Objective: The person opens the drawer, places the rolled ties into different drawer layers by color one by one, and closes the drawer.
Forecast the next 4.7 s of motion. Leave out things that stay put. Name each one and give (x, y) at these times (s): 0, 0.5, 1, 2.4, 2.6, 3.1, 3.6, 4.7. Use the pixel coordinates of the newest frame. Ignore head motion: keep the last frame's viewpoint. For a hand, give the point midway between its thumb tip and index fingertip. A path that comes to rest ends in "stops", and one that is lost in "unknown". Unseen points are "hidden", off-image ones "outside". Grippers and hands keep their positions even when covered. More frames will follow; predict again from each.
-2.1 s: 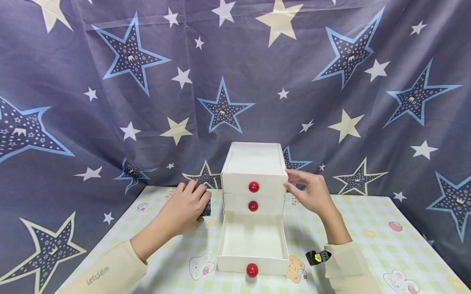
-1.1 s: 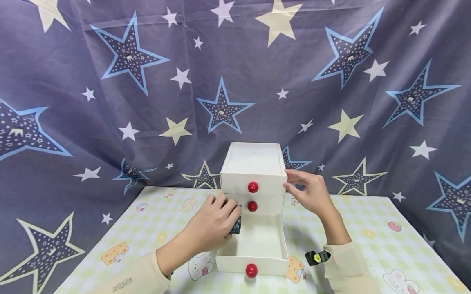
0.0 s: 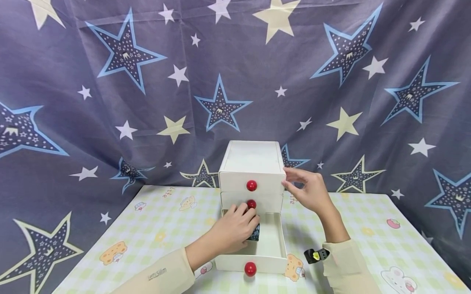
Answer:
left hand: (246, 229) (248, 230) (251, 235) (257, 239) (256, 241) (258, 254) (255, 265) (251, 276)

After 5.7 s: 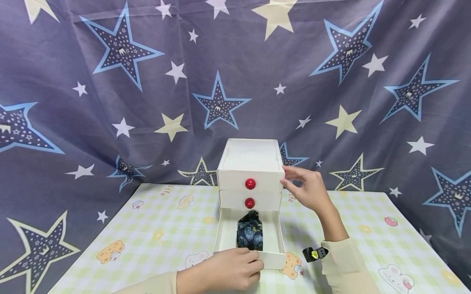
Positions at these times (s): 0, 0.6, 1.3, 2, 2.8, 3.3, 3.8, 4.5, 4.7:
dark blue patterned rolled tie: (249, 233) (250, 231) (250, 229) (249, 227) (250, 224) (250, 222) (250, 221) stops
white drawer with red knob: (250, 245) (251, 243) (251, 241) (250, 239) (251, 236) (251, 235) (251, 233) stops
left hand: (249, 271) (249, 266) (248, 262) (247, 258) (247, 253) (247, 250) (247, 248) (247, 244) (247, 243)

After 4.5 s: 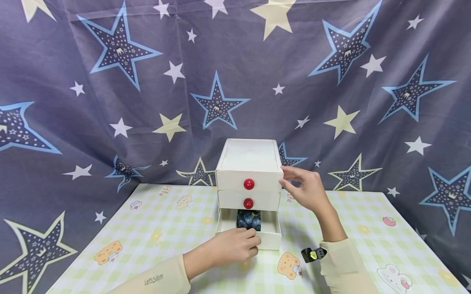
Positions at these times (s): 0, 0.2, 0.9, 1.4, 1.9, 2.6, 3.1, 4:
white drawer with red knob: (249, 232) (250, 231) (250, 228) (249, 226) (249, 224) (249, 221) stops
left hand: (245, 245) (246, 243) (246, 237) (245, 234) (245, 230) (244, 226) stops

